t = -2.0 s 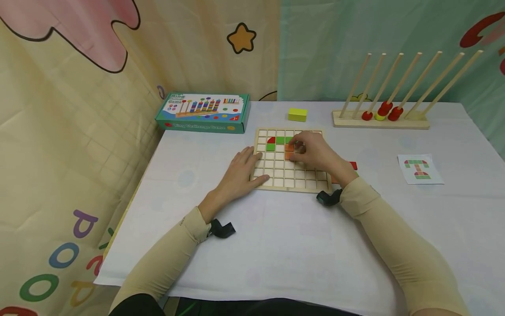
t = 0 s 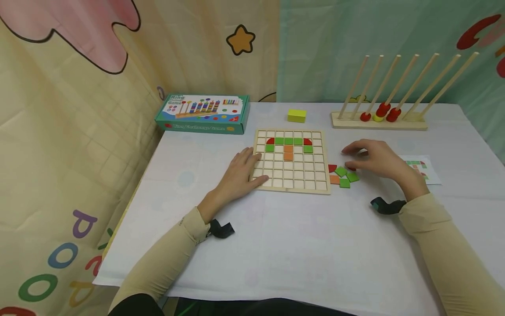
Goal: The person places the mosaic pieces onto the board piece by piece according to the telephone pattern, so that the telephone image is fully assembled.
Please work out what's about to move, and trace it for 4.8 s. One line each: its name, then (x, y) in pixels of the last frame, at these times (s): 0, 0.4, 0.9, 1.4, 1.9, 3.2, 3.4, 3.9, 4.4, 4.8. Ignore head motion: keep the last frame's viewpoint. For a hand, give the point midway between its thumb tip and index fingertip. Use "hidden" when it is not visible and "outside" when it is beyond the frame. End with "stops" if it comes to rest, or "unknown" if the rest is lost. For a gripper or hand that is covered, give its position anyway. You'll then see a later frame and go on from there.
red quarter-circle tile: (351, 167) (350, 166) (348, 160) (312, 155) (279, 162) stops
right hand: (344, 159) (349, 167) (347, 162) (309, 154) (278, 159) (274, 167) (275, 167) (288, 165) (321, 162) (335, 167)

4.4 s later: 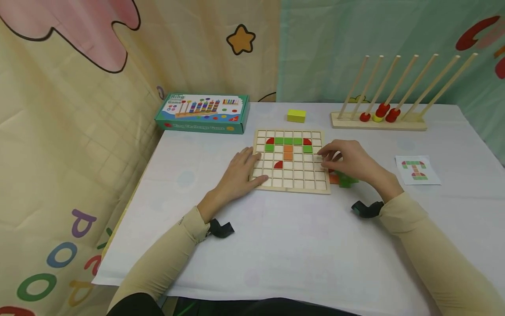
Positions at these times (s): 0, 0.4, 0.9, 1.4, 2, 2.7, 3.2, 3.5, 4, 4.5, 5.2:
orange square tile: (334, 180) (334, 180) (334, 180) (334, 180) (316, 170) (289, 164) stops
right hand: (320, 161) (334, 167) (333, 179) (335, 181) (315, 171) (288, 166) (288, 168) (296, 165) (327, 168) (330, 170) (327, 165)

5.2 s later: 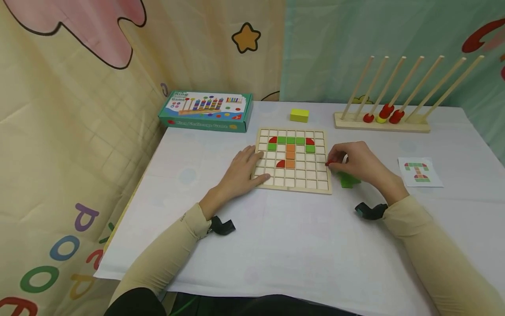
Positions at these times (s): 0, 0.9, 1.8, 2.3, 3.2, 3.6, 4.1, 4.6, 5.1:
red quarter-circle tile: (328, 164) (299, 162) stops
green square tile: (343, 175) hidden hidden hidden (343, 171) (340, 172) (324, 167) (301, 172) (299, 174)
right hand: (329, 165) (299, 165) (297, 167) (307, 165) (341, 172) (338, 172) (322, 165) (298, 170) (297, 172)

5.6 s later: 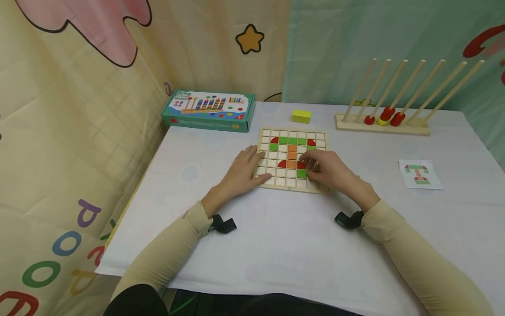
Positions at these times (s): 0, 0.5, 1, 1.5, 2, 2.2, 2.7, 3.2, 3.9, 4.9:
green square tile: (356, 180) (356, 180) (356, 180) (355, 179) (354, 174) (342, 171) (306, 167) (293, 171) stops
right hand: (303, 167) (313, 164) (348, 165) (353, 180) (353, 176) (339, 172) (303, 168) (290, 173) (288, 175) (340, 179)

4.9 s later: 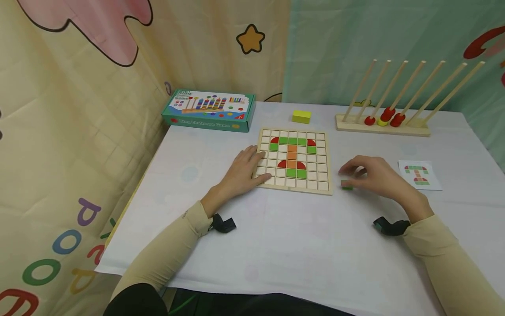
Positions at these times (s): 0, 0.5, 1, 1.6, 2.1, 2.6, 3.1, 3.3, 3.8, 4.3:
green square tile: (346, 185) (345, 180) (305, 172) (282, 170) stops
right hand: (340, 179) (339, 181) (298, 170) (276, 172) (280, 172) (299, 167) (308, 151) (307, 150) (298, 159) (297, 155)

